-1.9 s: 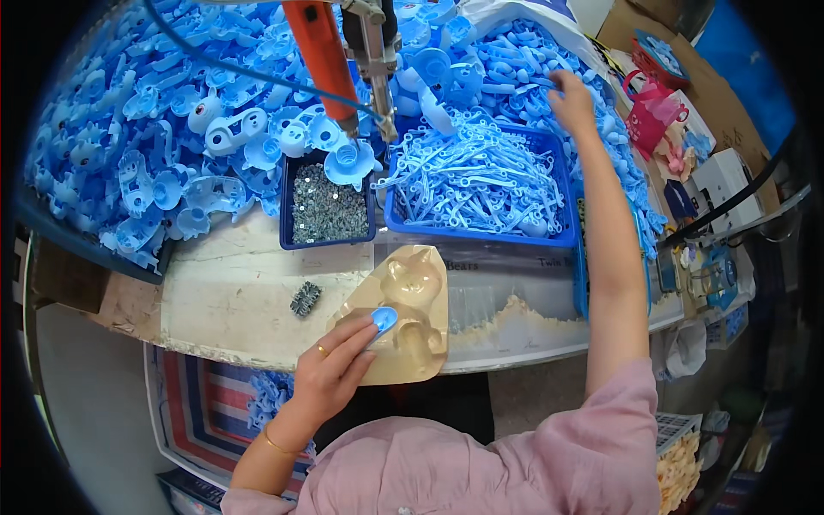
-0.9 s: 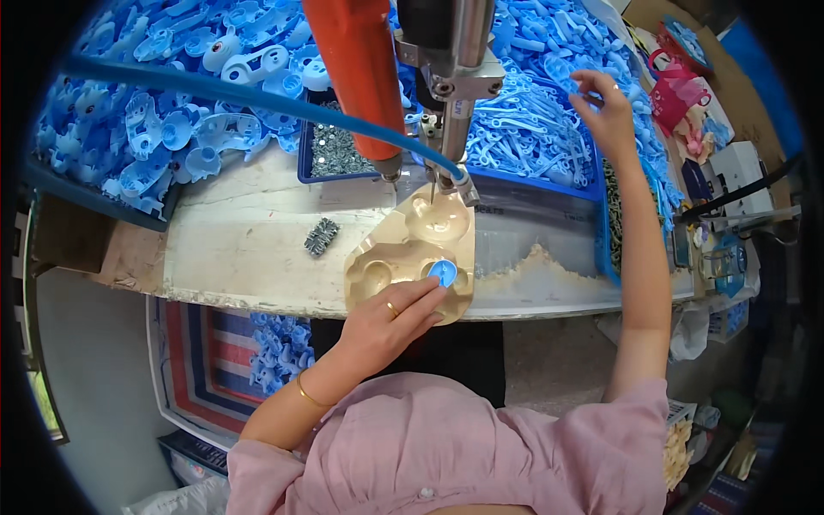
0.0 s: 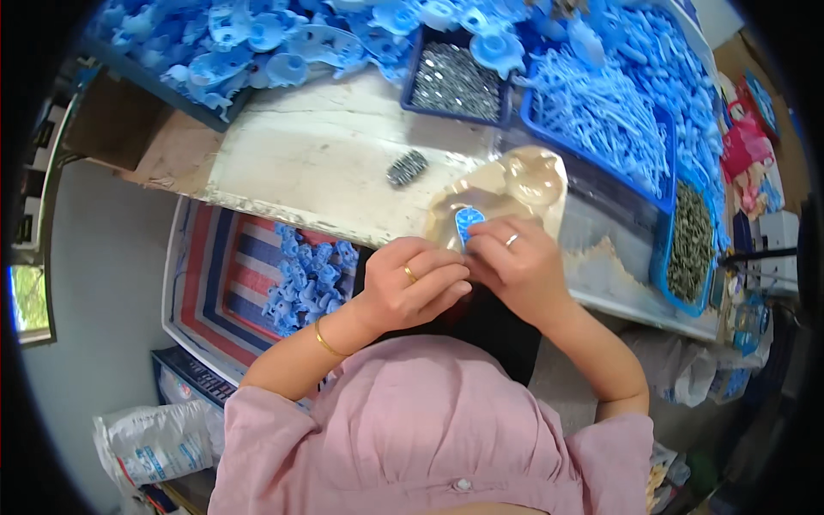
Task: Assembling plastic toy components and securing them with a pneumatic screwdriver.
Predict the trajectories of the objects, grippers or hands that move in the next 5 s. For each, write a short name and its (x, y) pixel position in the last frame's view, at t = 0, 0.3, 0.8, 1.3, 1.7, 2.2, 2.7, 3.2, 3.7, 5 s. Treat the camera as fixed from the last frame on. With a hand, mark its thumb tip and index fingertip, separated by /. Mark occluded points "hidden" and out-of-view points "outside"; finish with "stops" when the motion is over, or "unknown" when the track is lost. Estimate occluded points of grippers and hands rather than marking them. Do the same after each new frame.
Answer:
blue toy hind leg: (469, 225) (459, 234) (450, 240) stops
blue toy cat body shell: hidden hidden hidden (421, 78) (507, 203) stops
thin blue link rod: hidden hidden hidden hidden hidden hidden hidden hidden (598, 164) (560, 241)
left hand: (461, 272)/(462, 270) (390, 93)/(388, 73) (360, 1)/outside (411, 106)/(395, 71) (419, 190)/(405, 138) (453, 254)/(475, 185) (453, 254)/(479, 192) (457, 250)/(481, 194) (520, 229)/(536, 175) (567, 244)/(551, 230)
right hand: (468, 256)/(478, 246) (454, 264)/(465, 256) (469, 253)/(477, 246) (415, 145)/(393, 82) (505, 259)/(470, 230) (516, 266)/(487, 238) (514, 255)/(495, 238) (629, 136)/(633, 127) (577, 192)/(584, 181) (594, 234)/(585, 228)

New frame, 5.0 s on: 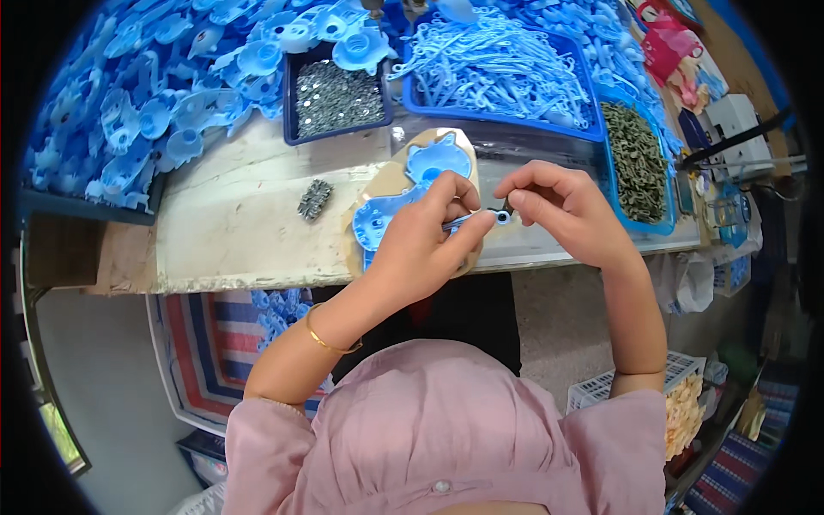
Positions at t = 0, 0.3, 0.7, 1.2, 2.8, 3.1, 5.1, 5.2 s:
orange electric screwdriver: (357, 37) (357, 37) (357, 37) hidden outside outside (430, 65) (432, 66)
thin blue link rod: (476, 219) (458, 219) (456, 228) (407, 221) (383, 226) stops
small dark peg: (507, 205) (479, 210) (477, 219) (441, 216) (422, 213) stops
left hand: (487, 218)/(467, 209) (474, 221)/(451, 214) (466, 230)/(461, 225) (392, 238)/(382, 189) (327, 132)/(316, 136) (342, 122)/(328, 118) (402, 250)/(375, 188) (401, 250)/(375, 188)
right hand: (512, 196)/(502, 193) (488, 198)/(481, 195) (484, 209)/(476, 212) (452, 216)/(448, 201) outside (331, 3)/outside (332, 163)/(329, 130) (332, 164)/(329, 132)

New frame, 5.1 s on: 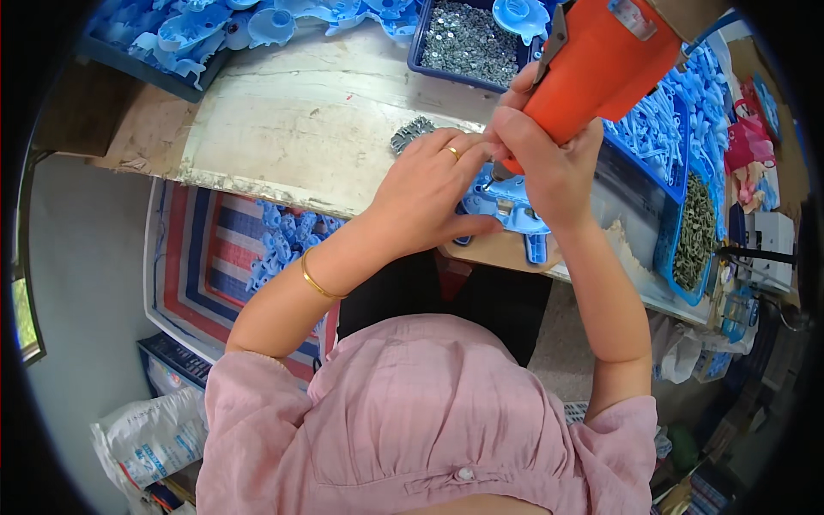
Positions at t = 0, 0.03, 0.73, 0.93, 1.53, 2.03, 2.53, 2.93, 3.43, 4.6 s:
orange electric screwdriver: (595, 71) (596, 72) (581, 33) outside stops
black and silver pneumatic screwdriver: hidden hidden (714, 20) (722, 48) (732, 155) (717, 179) (702, 57) (638, 29) stops
blue toy front leg: (536, 247) (536, 247) (536, 247) (536, 247) (536, 247) (536, 247) (481, 292) hidden hidden hidden
blue toy front leg: hidden hidden hidden hidden hidden hidden hidden hidden (631, 206) (540, 224)
left hand: (489, 225)/(492, 153) (489, 225)/(491, 154) (485, 219)/(480, 138) (506, 225)/(509, 155) (521, 242)/(523, 220) (521, 240)/(522, 224) (444, 264)/(449, 241) (285, 271)/(276, 204) (572, 237)/(621, 212) (519, 254)/(556, 241)
right hand: (499, 112)/(505, 78) (498, 113)/(504, 81) (631, 58)/(633, 25) unknown

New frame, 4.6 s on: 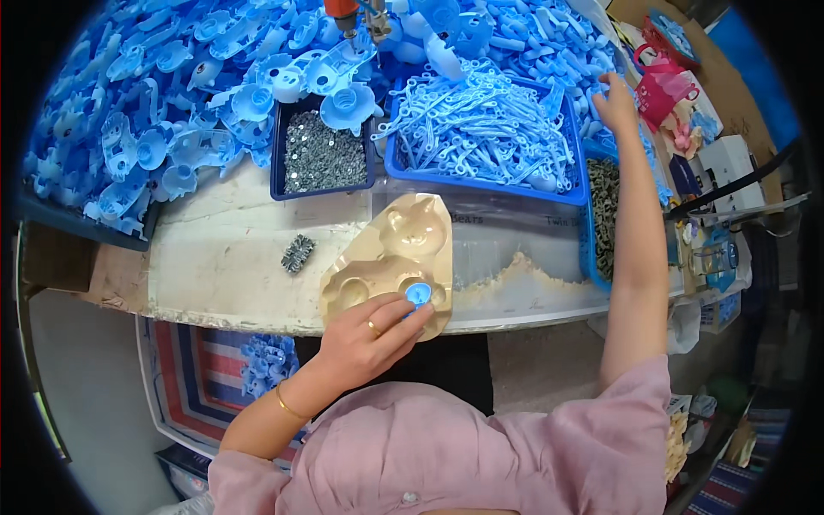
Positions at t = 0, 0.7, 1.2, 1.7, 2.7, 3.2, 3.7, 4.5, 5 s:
blue toy front leg: (417, 297) (417, 291) (423, 322) stops
blue toy hind leg: hidden hidden (552, 169) (432, 265) (346, 314) (346, 314) hidden hidden hidden
blue toy cat body shell: hidden hidden hidden hidden (397, 284) (385, 272) (391, 268) (385, 272) (385, 272)
left hand: (411, 328)/(432, 309) (424, 335)/(435, 303) (273, 150)/(278, 127) (206, 100)/(200, 91) (329, 304)/(309, 227) (358, 320)/(351, 253) (363, 313)/(369, 262) (407, 309)/(408, 261) (397, 306)/(403, 261)
right hand: (596, 90)/(600, 79) (588, 95)/(587, 77) (555, 167)/(547, 132) (435, 268)/(428, 231) (428, 331)/(395, 319) (404, 316)/(377, 292) (393, 313)/(382, 297) (652, 242)/(651, 231) (641, 233)/(643, 227)

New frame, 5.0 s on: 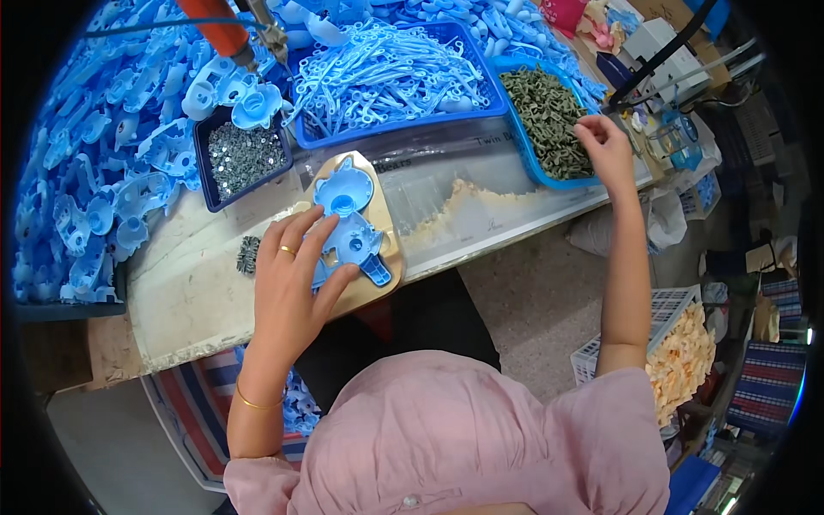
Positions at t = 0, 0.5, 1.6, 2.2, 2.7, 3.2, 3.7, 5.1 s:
thin blue link rod: hidden hidden (448, 43) (362, 193) (367, 218) (373, 234) (368, 241) (342, 249)
small dark peg: hidden (524, 133) hidden (414, 167) (391, 200) (382, 216) (382, 226) (374, 239)
left hand: (346, 266)/(333, 220) (404, 259)/(403, 228) (384, 236)/(383, 224) (355, 201)/(357, 178) (349, 222)/(348, 220) (370, 238)/(354, 236) (365, 249)/(361, 246) (319, 266)/(309, 256)
right hand: (578, 126)/(579, 120) (527, 128)/(514, 119) (458, 26)/(454, 23) (397, 142)/(380, 164) (383, 205)/(369, 193) (365, 213)/(368, 217) (367, 242)/(367, 236) (364, 241)/(361, 231)

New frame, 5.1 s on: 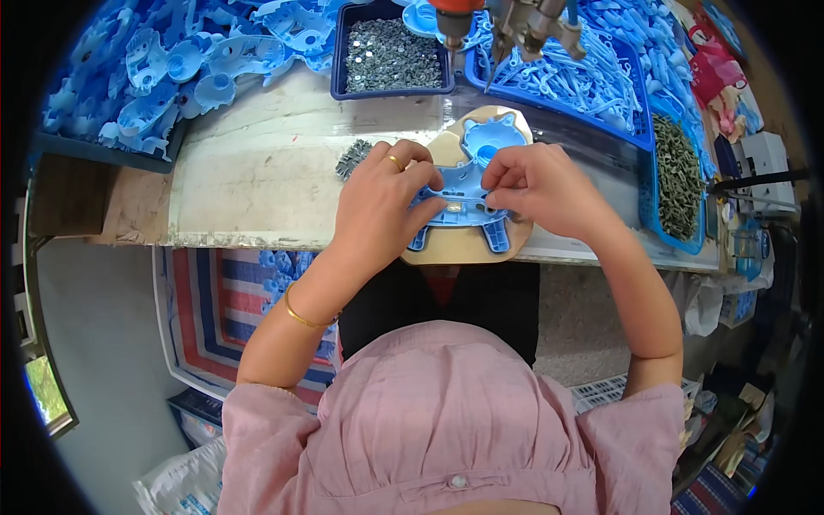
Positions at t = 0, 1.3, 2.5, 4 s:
orange electric screwdriver: (455, 13) hidden outside (548, 37)
left hand: (435, 205)/(431, 189) (389, 80)/(378, 73) (421, 190)/(417, 183) (461, 222)/(457, 202)

